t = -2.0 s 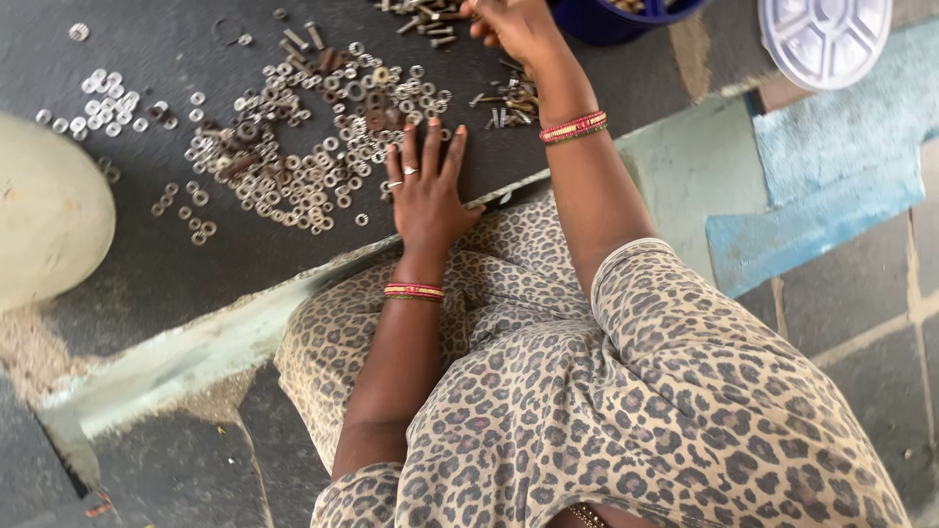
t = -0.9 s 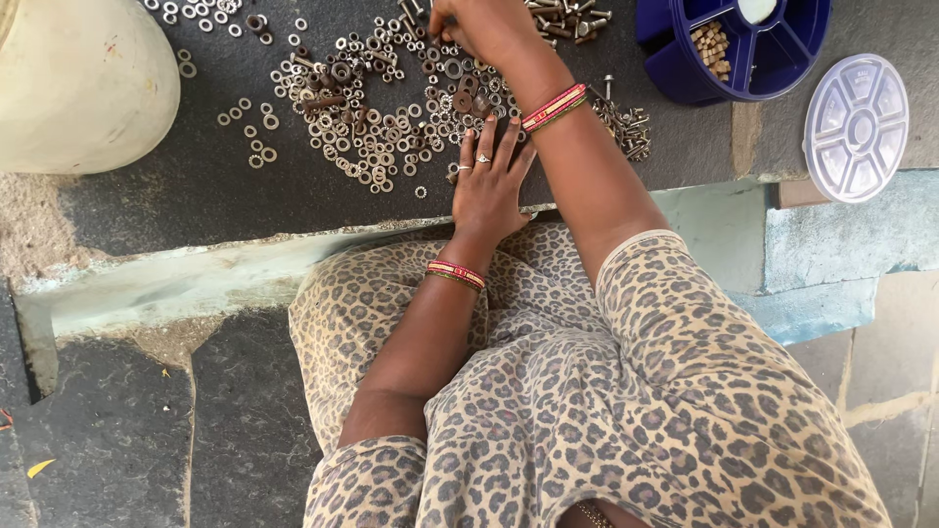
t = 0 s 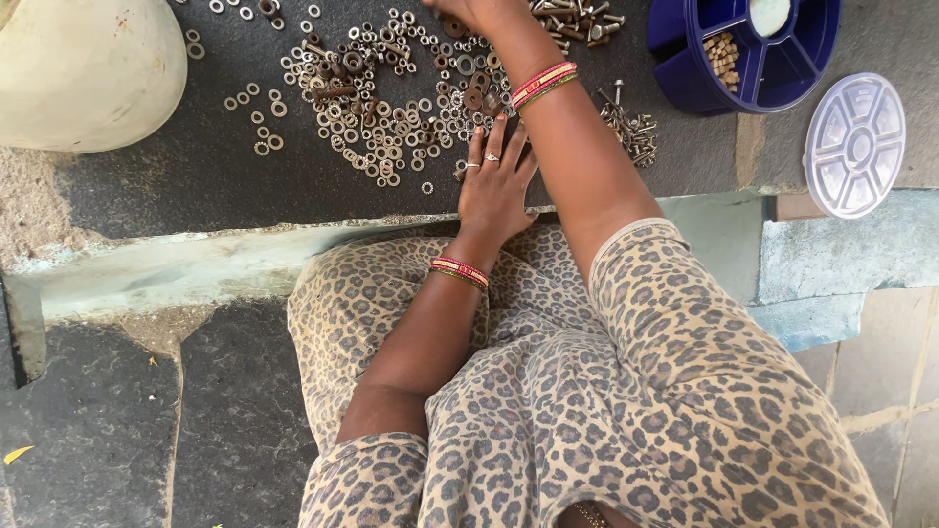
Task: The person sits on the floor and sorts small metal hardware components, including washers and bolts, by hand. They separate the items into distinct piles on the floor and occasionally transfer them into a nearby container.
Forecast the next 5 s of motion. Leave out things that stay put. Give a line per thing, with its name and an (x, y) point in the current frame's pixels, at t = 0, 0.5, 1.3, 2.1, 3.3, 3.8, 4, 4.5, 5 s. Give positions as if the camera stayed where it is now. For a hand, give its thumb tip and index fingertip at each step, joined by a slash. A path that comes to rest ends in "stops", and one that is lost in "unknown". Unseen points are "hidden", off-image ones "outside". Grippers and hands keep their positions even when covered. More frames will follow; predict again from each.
right hand: (428, 27)/(428, 17) (429, 34)/(430, 18) (452, 40)/(435, 22) (394, 40)/(388, 31) outside outside unknown

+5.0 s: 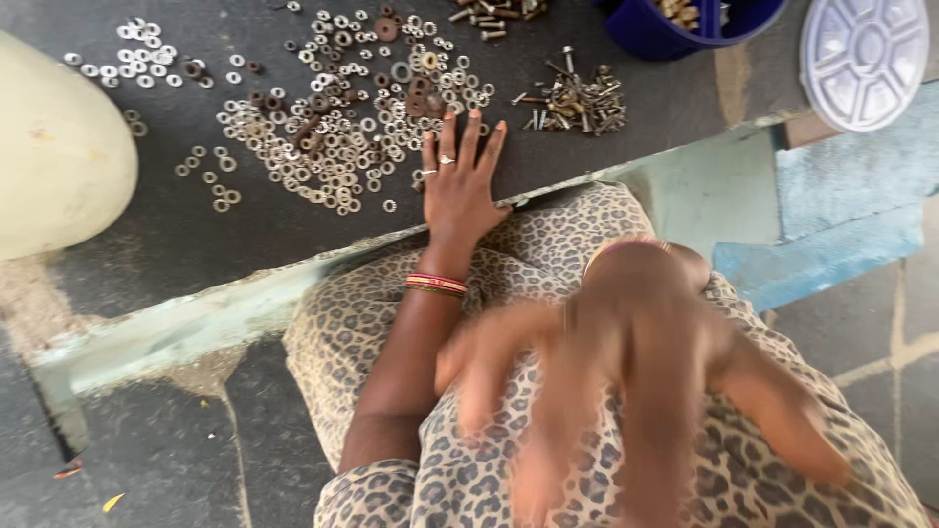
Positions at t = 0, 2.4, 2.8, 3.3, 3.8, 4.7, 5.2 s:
left hand: (505, 212)/(500, 122) (508, 213)/(505, 132) (511, 173)/(505, 116) (518, 168)/(504, 116) (513, 166)/(509, 111) (511, 197)/(502, 128) (507, 224)/(505, 139)
right hand: (820, 452)/(632, 486) (397, 74)/(393, 63) (341, 120)/(343, 112) (306, 150)/(306, 150) (341, 91)/(329, 75) (417, 57)/(414, 60) (614, 94)/(614, 92)

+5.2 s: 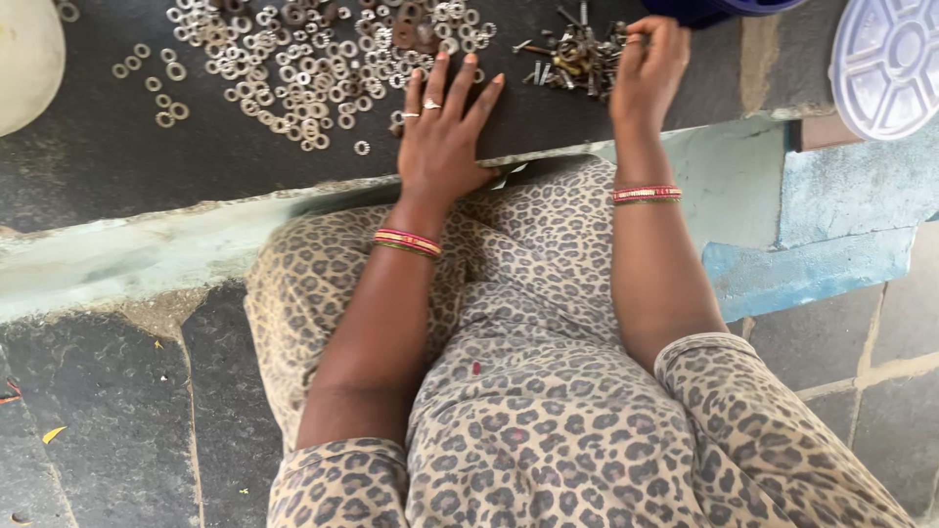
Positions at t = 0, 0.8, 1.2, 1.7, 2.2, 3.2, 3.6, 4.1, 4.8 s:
pile of metal washers: (323, 59) (344, 55) (339, 51) (321, 46) (327, 42) (297, 42) (308, 62) (277, 26) (277, 26)
bunch of small screws: (575, 60) (575, 60) (575, 60) (575, 60) (575, 60) (575, 60) (575, 60) (555, 68) (528, 66)
left hand: (497, 175)/(501, 75) (467, 157)/(448, 80) (499, 145)/(454, 69) (476, 49)/outside outside outside (422, 35)/outside (443, 102)/(414, 49) (435, 110)/(432, 89)
right hand: (632, 38)/(633, 35) (609, 32)/(614, 33) (608, 29)/(618, 28) (657, 11)/(638, 17) (666, 5)/(637, 21) (656, 6)/(632, 21) (630, 15)/(612, 27) (558, 32)/(572, 6) (479, 67)/(525, 0)

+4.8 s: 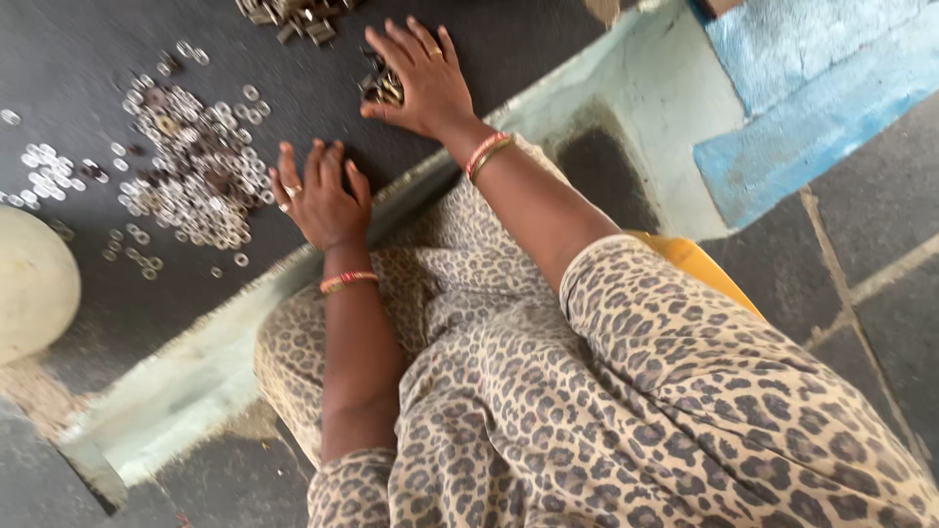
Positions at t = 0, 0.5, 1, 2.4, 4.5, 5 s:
left hand: (345, 159)/(335, 144) (343, 162)/(337, 152) (345, 160)/(338, 151) (349, 158)/(340, 148) (366, 151)/(355, 136) (361, 150)/(351, 137)
right hand: (365, 105)/(376, 31) (373, 134)/(369, 45) (372, 100)/(369, 67) (377, 89)/(369, 74) unknown

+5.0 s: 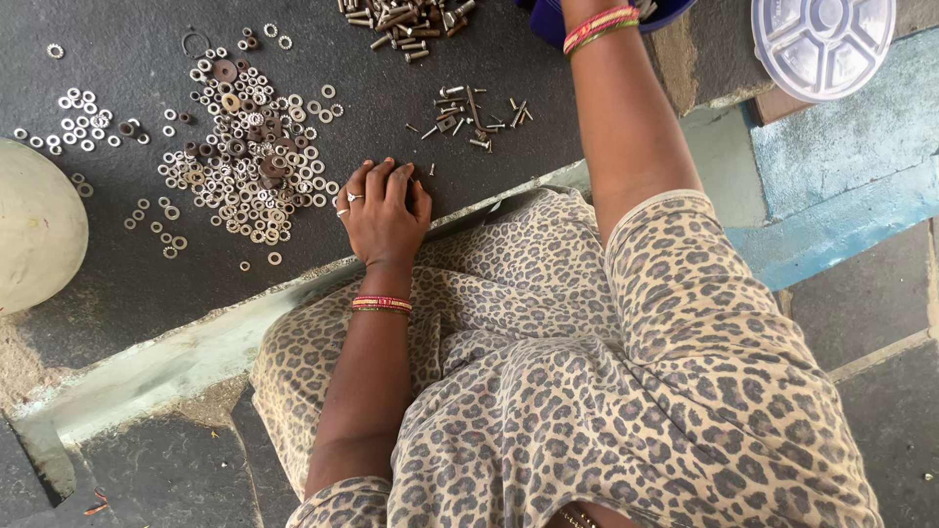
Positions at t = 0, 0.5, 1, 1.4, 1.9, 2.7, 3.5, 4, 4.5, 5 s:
handful of small screws and bolts: (472, 116) (472, 116) (418, 147) (388, 178) (408, 181) hidden (385, 208) (362, 207) (347, 209) (334, 211)
left hand: (413, 183)/(406, 170) (395, 192)/(396, 163) (374, 202)/(372, 170) (360, 209)/(358, 177) (366, 185)/(356, 182) (391, 186)/(364, 192) (361, 186)/(380, 182) (343, 188)/(370, 170) (356, 186)/(375, 171) (307, 181)/(319, 164)

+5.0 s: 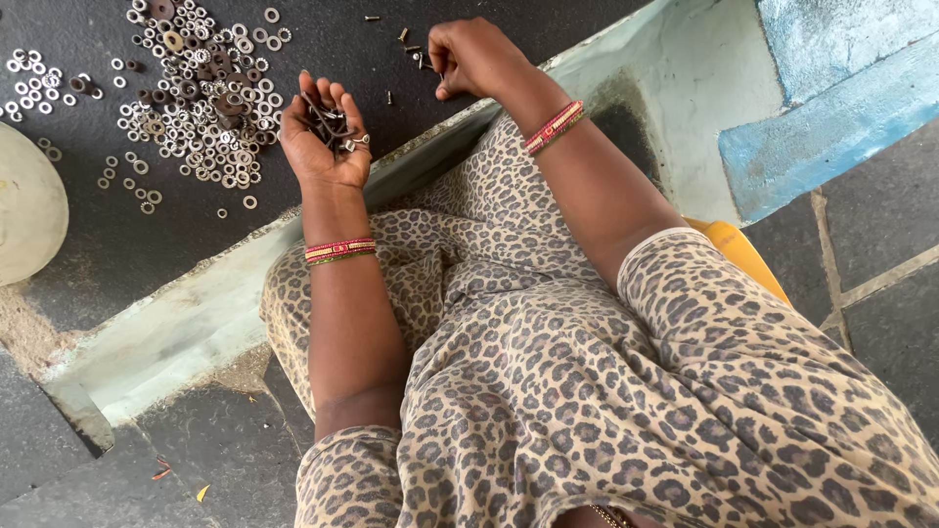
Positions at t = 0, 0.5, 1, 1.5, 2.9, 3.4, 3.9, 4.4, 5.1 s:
handful of small screws and bolts: (329, 125) (320, 117) (314, 125) (325, 126) (354, 128) (343, 127) (380, 121) hidden hidden
left hand: (297, 94)/(305, 72) (287, 94)/(294, 68) (277, 99)/(286, 75) (296, 92)/(301, 86) (322, 99)/(333, 81) (305, 103)/(318, 82) (339, 88)/(367, 80) (431, 88)/(442, 88) (363, 70)/(347, 56)
right hand: (437, 90)/(445, 71) (384, 59)/outside (411, 90)/(396, 73) (435, 74)/(428, 79) (398, 79)/(388, 70) (408, 78)/(414, 69) (401, 86)/(387, 98) (408, 85)/(369, 100) unknown

